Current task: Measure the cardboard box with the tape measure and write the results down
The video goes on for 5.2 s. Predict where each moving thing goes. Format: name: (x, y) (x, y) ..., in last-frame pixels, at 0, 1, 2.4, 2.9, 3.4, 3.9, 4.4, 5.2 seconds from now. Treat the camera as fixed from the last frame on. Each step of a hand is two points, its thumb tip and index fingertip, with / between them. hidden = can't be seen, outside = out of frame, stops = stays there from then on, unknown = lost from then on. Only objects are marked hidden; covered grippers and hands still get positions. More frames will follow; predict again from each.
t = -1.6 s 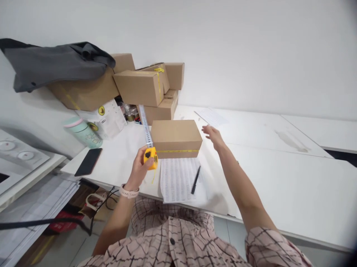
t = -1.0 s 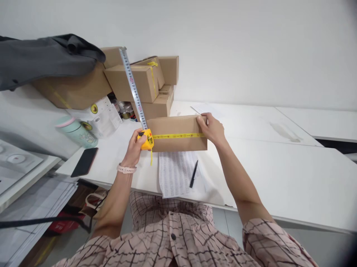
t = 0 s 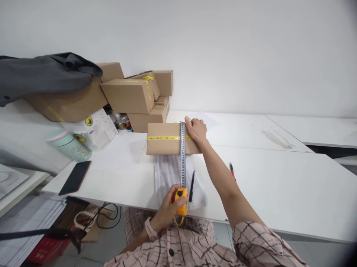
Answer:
yellow tape measure: (181, 202) (185, 168) (155, 185) (178, 193) (170, 173) (167, 175) stops
black pen: (192, 186) (192, 186) (192, 186) (194, 186) (202, 186) (226, 192) (211, 191) (216, 191)
left hand: (185, 196)/(183, 188) (189, 164)/(185, 159) (162, 191)/(159, 174) (184, 203)/(177, 174) (175, 185)/(177, 174) (194, 214)/(200, 203) (193, 213)/(202, 206) (193, 212)/(202, 205)
right hand: (186, 117)/(188, 127) (183, 120)/(189, 126) (207, 143)/(198, 140) (190, 176)/(189, 176) (203, 184)/(198, 180) (218, 180)/(214, 181) (198, 189)/(201, 189) (200, 188)/(206, 194)

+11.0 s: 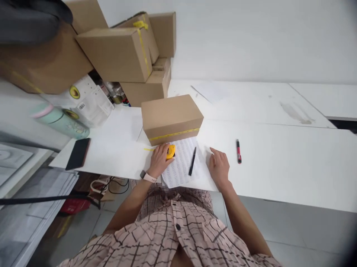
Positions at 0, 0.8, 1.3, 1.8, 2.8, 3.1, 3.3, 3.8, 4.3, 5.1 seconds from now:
cardboard box with yellow tape: (171, 119) (171, 119) (171, 119) (171, 119) (171, 119) (171, 119) (171, 119) (177, 118) (175, 106) (173, 106)
yellow tape measure: (170, 152) (135, 113) (129, 113) (134, 123) (185, 153) (176, 156) (146, 155) (142, 120) (173, 160) (178, 160)
left hand: (172, 159)/(171, 145) (138, 110)/(132, 105) (131, 108)/(129, 107) (141, 123)/(134, 115) (189, 141)/(191, 146) (174, 147)/(178, 145) (148, 150)/(145, 141) (141, 113)/(141, 111) (177, 157)/(176, 149) (183, 159)/(182, 154)
right hand: (212, 157)/(208, 149) (199, 91)/(204, 101) (192, 102)/(192, 109) (197, 91)/(197, 99) (166, 95)/(170, 103) unknown

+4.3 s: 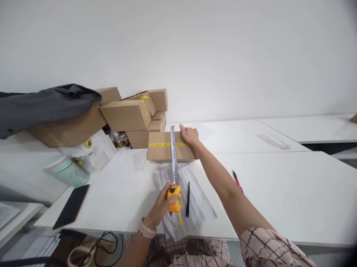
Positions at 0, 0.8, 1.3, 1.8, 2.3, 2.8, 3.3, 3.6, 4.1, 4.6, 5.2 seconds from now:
cardboard box with yellow tape: (172, 146) (170, 146) (171, 150) (170, 157) stops
yellow tape measure: (175, 198) (180, 199) (170, 219) (173, 222) (180, 205) (167, 193) (160, 190) stops
black pen: (188, 200) (188, 200) (188, 200) (188, 200) (192, 202) (195, 204) (220, 195) (210, 201) (214, 190) (214, 196) (213, 197)
left hand: (178, 194)/(177, 186) (184, 197)/(183, 191) (175, 220)/(173, 204) (179, 231)/(177, 210) (185, 218)/(174, 188) (170, 200)/(167, 184) (201, 241)/(200, 217) (201, 237)/(198, 214) (202, 228)/(205, 213) stops
right hand: (180, 125)/(181, 135) (174, 128)/(180, 136) (174, 135)/(181, 139) (189, 152)/(184, 152) (186, 184)/(190, 194) (193, 195)/(191, 190) (217, 195)/(216, 195) (202, 195)/(198, 195) (201, 194)/(204, 198) (200, 197)/(206, 202) (200, 198)/(206, 203)

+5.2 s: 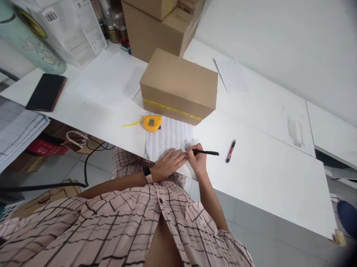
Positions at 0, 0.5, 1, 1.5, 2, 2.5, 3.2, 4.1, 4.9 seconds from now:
yellow tape measure: (152, 123) (152, 123) (152, 123) (152, 123) (152, 123) (152, 123) (152, 123) (157, 128) (120, 38)
black pen: (203, 152) (204, 152) (205, 151) (205, 151) (205, 151) (205, 151) (205, 151) (187, 148) (187, 148)
left hand: (179, 164)/(187, 158) (179, 164)/(187, 158) (178, 164)/(187, 158) (179, 164)/(187, 158) (179, 164)/(187, 158) (179, 164)/(186, 158) (178, 164)/(186, 158) (161, 134)/(162, 121) (123, 26)/(122, 31)
right hand: (189, 147)/(192, 152) (190, 146)/(193, 152) (191, 147)/(194, 151) (191, 147)/(194, 151) (191, 147)/(194, 152) (192, 146)/(195, 151) (192, 147)/(194, 152) (199, 141)/(196, 135) (225, 77)/(227, 84)

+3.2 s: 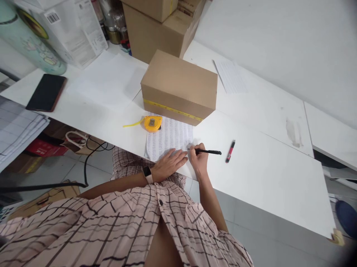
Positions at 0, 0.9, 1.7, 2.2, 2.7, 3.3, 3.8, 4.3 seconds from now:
yellow tape measure: (152, 123) (158, 128) (121, 38) (132, 53) (156, 142) (174, 133) (147, 120) (130, 79)
black pen: (205, 151) (187, 148) stops
left hand: (178, 164)/(186, 158) (161, 134)/(163, 121) (124, 26)/(123, 32) (135, 43)/(135, 49) (160, 136)/(168, 124) (180, 125)/(183, 124) (150, 115)/(153, 105) (134, 76)/(132, 65)
right hand: (192, 147)/(194, 152) (199, 141)/(196, 135) (225, 78)/(227, 84) (211, 83)/(212, 89) (213, 53)/(212, 64) (192, 57)/(192, 66) (233, 41)/(216, 54) (212, 77)/(214, 73)

